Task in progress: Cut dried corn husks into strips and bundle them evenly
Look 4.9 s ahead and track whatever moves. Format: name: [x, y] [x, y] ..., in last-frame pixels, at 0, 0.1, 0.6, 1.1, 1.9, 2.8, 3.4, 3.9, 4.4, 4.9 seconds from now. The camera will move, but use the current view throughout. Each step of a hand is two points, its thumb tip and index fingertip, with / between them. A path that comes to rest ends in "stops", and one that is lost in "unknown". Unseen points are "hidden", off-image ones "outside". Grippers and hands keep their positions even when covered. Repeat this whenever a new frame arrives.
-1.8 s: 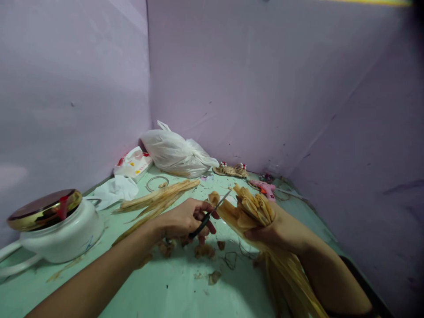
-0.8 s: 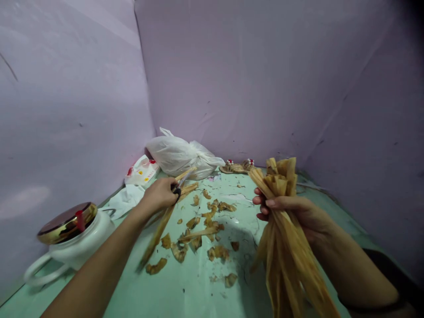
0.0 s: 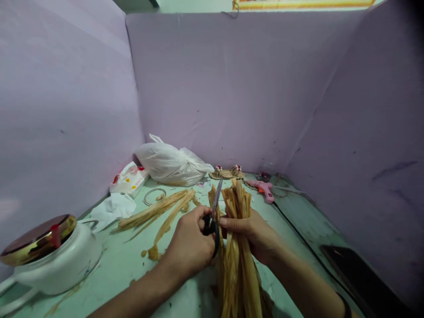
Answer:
black-handled scissors: [213, 217] [214, 218] [200, 221] [202, 225] [201, 224] [202, 222] [201, 223] [165, 194] [168, 190] [213, 224]
bundle of dried corn husks: [238, 243] [240, 243] [256, 237] [261, 241] [265, 240] [269, 243] [270, 242] [267, 240] [260, 241] [243, 240]
dried corn husk strip: [219, 234] [220, 237] [237, 238] [243, 245] hidden hidden hidden hidden hidden hidden
dried corn husk strip: hidden hidden hidden hidden hidden hidden hidden [172, 201] [171, 197] [224, 232]
left hand: [224, 241]/[219, 222] [225, 240]/[220, 222] [203, 235]/[212, 221] [199, 241]/[211, 234] [203, 245]/[213, 226] [207, 239]/[209, 226] [204, 240]/[210, 227] [164, 200]/[167, 195] [172, 199]/[172, 189] [224, 243]/[216, 223]
right hand: [221, 224]/[216, 213] [222, 223]/[220, 214] [238, 219]/[234, 208] [237, 227]/[237, 214] [244, 230]/[227, 210] [247, 229]/[229, 204] [245, 226]/[232, 202] [248, 218]/[239, 207] [238, 222]/[235, 211] [230, 208]/[230, 204]

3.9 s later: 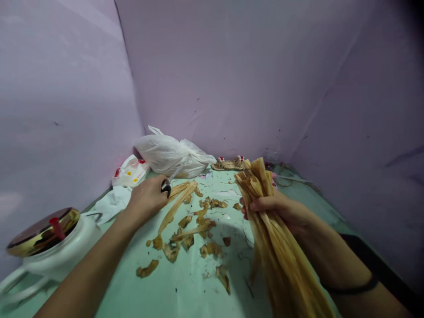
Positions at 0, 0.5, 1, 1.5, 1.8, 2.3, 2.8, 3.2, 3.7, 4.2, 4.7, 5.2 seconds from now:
black-handled scissors: [167, 186] [169, 182] [216, 215] [204, 205] [206, 217] [206, 216] [208, 216] [209, 216] [166, 189] [179, 189] [207, 205] [201, 215]
bundle of dried corn husks: [273, 230] [265, 230] [247, 230] [261, 228] [264, 228] [268, 228] [270, 228] [270, 228] [270, 227] [257, 227] [256, 227] [262, 226]
dried corn husk strip: [174, 193] [173, 189] [228, 222] [244, 214] hidden hidden hidden hidden hidden hidden hidden hidden
dried corn husk strip: hidden hidden hidden hidden hidden hidden hidden hidden [168, 195] [191, 191] [243, 217] [251, 210]
left hand: [166, 192]/[169, 187] [174, 190]/[173, 181] [228, 233]/[219, 213] [213, 220]/[212, 213] [209, 233]/[215, 226] [209, 235]/[213, 229] [210, 234]/[218, 223] [210, 236]/[218, 220] [162, 197]/[165, 192] [190, 200]/[188, 184] [221, 218]/[213, 204] [209, 229]/[216, 222]
right hand: [252, 208]/[243, 197] [242, 212]/[239, 201] [233, 198]/[233, 194] [239, 208]/[234, 194] unknown

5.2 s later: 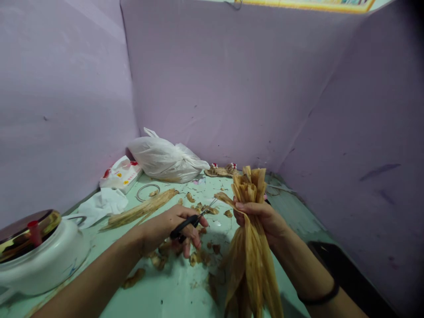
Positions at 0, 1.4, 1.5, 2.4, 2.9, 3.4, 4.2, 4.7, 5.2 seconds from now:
black-handled scissors: [193, 221] [197, 226] [197, 226] [157, 202] [154, 185] [197, 211] [213, 223] [216, 229] [195, 208]
bundle of dried corn husks: [252, 233] [252, 239] [251, 239] [253, 234] [249, 236] [235, 240] [235, 239] [237, 239] [233, 251]
wide dried corn husk strip: [147, 208] [147, 208] [147, 208] [159, 201] [159, 206] [210, 229] [221, 234] [223, 235] [212, 243]
left hand: [200, 236]/[208, 229] [194, 246]/[210, 227] [195, 246]/[211, 227] [152, 207]/[157, 202] [164, 195]/[164, 181] [207, 230]/[203, 209] [225, 250]/[227, 227] [224, 247]/[227, 232] [213, 227]/[200, 204]
right hand: [236, 207]/[233, 203] [234, 219]/[231, 211] [235, 218]/[232, 210] [236, 212]/[234, 206] [230, 214]/[230, 207] [220, 215]/[216, 205] [223, 214]/[221, 208] [227, 215]/[222, 210] [208, 238]/[204, 225]

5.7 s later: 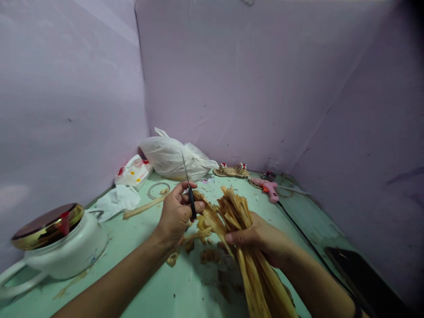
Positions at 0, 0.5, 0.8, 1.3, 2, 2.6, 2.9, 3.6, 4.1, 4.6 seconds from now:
black-handled scissors: [190, 192] [190, 191] [204, 210] [209, 211] [201, 204] [198, 209] [200, 210] stops
bundle of dried corn husks: [246, 247] [274, 228] [282, 226] [282, 225] [279, 228] [263, 211] [261, 217] [260, 224] [257, 228] [254, 231]
wide dried corn husk strip: [215, 221] [236, 194] [246, 185] [250, 181] [242, 186] [229, 187] [226, 191] [226, 196] [225, 201] [221, 207]
left hand: [206, 204]/[194, 187] [200, 199]/[198, 189] [209, 224]/[217, 212] [210, 226]/[220, 216] [209, 216]/[211, 202] [202, 221]/[211, 208] [201, 227]/[210, 209] [201, 226]/[209, 210] [201, 226]/[209, 210] [199, 227]/[207, 216]
right hand: [229, 243]/[217, 224] [250, 207]/[252, 197] [261, 200]/[261, 198] [263, 198]/[264, 195] [257, 203]/[261, 196] [258, 211]/[251, 208] [254, 213]/[245, 208] [245, 220]/[245, 215] [244, 225]/[243, 221] [243, 228]/[239, 223]

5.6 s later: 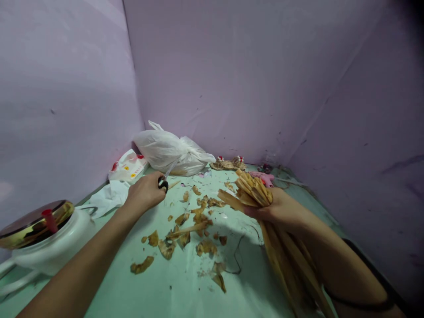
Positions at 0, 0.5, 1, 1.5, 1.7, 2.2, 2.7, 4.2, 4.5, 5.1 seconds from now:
black-handled scissors: [164, 181] [160, 186] [183, 178] [217, 216] [197, 195] [199, 202] [196, 207] [144, 181] [154, 172] [147, 183]
bundle of dried corn husks: [273, 225] [273, 217] [251, 228] [236, 239] [253, 231] [280, 226] [282, 227] [282, 219] [284, 210] [299, 204]
narrow dried corn husk strip: [159, 191] [164, 188] [189, 200] [209, 211] [236, 209] [251, 198] [245, 200] [257, 196] [261, 188] [281, 179]
left hand: [164, 187]/[164, 183] [153, 195]/[157, 188] [187, 190]/[187, 181] [203, 218]/[215, 216] [201, 206]/[204, 195] [204, 214]/[212, 208] [200, 226]/[209, 207] [140, 186]/[137, 182] [154, 180]/[151, 179] [187, 191]/[185, 190]
right hand: [245, 209]/[241, 202] [256, 186]/[259, 193] [233, 201]/[232, 200] [219, 227]/[211, 208] [238, 214]/[229, 204] [273, 207]/[268, 207] [274, 217]/[271, 220] [276, 207]/[268, 204] [278, 202]/[269, 196] [294, 194]/[286, 189]

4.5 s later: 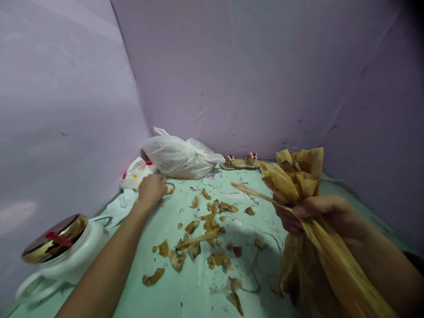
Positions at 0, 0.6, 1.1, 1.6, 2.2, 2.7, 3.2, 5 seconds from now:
black-handled scissors: [161, 179] [153, 192] stops
bundle of dried corn husks: [308, 225] [329, 216] outside outside outside [422, 213] [408, 215] hidden
narrow dried corn husk strip: [272, 201] [292, 190] outside [407, 173] [358, 170] [356, 170] [346, 171] hidden
pile of corn husk scraps: [199, 238] [199, 238] [199, 238] [201, 233] [221, 252] [221, 252] [221, 252] [169, 249]
left hand: [162, 187]/[160, 185] [194, 197]/[193, 196] unknown
right hand: [298, 214]/[286, 206] [322, 203]/[309, 196] outside outside [407, 190]/[375, 179] [396, 186]/[371, 178] [386, 187]/[367, 180] unknown

